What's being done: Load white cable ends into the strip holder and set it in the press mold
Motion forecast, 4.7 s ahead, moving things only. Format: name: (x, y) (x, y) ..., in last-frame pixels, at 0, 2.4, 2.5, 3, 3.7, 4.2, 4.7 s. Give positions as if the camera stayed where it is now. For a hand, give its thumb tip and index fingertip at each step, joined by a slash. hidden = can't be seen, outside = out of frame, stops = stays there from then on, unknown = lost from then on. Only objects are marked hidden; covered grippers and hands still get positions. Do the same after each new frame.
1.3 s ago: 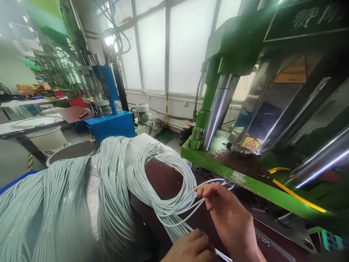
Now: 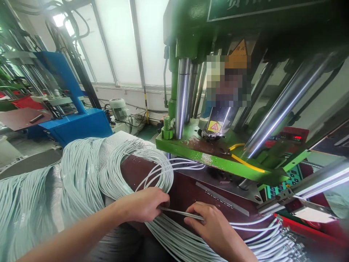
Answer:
bunch of white cables with metal ends: (177, 212) outside outside outside (229, 251) (224, 246) (238, 259)
metal strip holder: (222, 199) (222, 199) (222, 199) (222, 199) (222, 197) (248, 224) (260, 247)
left hand: (159, 211)/(165, 214) outside outside outside (245, 252)/(241, 258) (247, 253)/outside outside
right hand: (187, 217)/(187, 219) (264, 250)/(245, 232) (264, 250)/(247, 230) (261, 248)/(248, 243) (224, 201)/(222, 192) (248, 233)/(241, 218) (256, 236)/(239, 217)

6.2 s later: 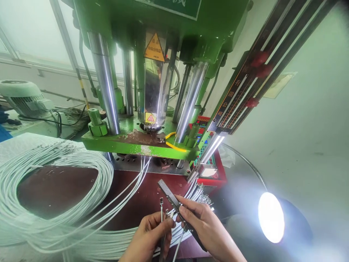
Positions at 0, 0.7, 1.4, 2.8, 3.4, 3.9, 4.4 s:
metal strip holder: (181, 213) (175, 214) (178, 209) (177, 206) (176, 206) (174, 209) (179, 206)
left hand: (175, 218)/(171, 233) (178, 230)/(168, 239) (175, 220)/(172, 230) (178, 221)/(173, 224) (176, 221)/(172, 240) (177, 221)/(171, 242) (167, 209)/(169, 216)

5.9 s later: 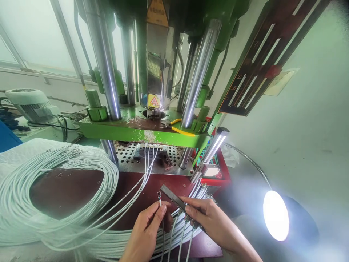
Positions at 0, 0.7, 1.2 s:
left hand: (166, 204)/(173, 212) (170, 207)/(170, 226) (170, 210)/(162, 232)

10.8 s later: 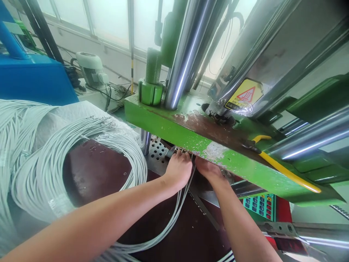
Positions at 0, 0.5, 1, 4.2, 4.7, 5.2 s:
bunch of white cables with metal ends: (179, 207) (177, 207) (178, 205) (179, 200) stops
left hand: (187, 162)/(189, 162) (185, 161)/(188, 161) (184, 161)/(189, 159) (185, 157)/(182, 157) stops
right hand: (200, 145)/(207, 146) (200, 142)/(212, 141) (194, 148)/(200, 144) (196, 159)/(199, 155) (192, 156)/(195, 151) (187, 156)/(191, 152)

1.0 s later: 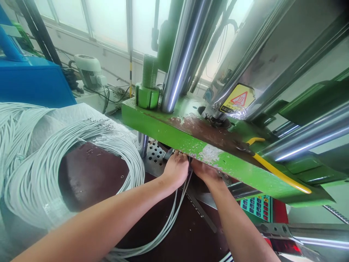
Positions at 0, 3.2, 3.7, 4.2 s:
bunch of white cables with metal ends: (176, 207) (177, 202) stops
right hand: (191, 149)/(197, 145) (194, 160)/(197, 157) (190, 157)/(193, 152) (185, 157)/(188, 153)

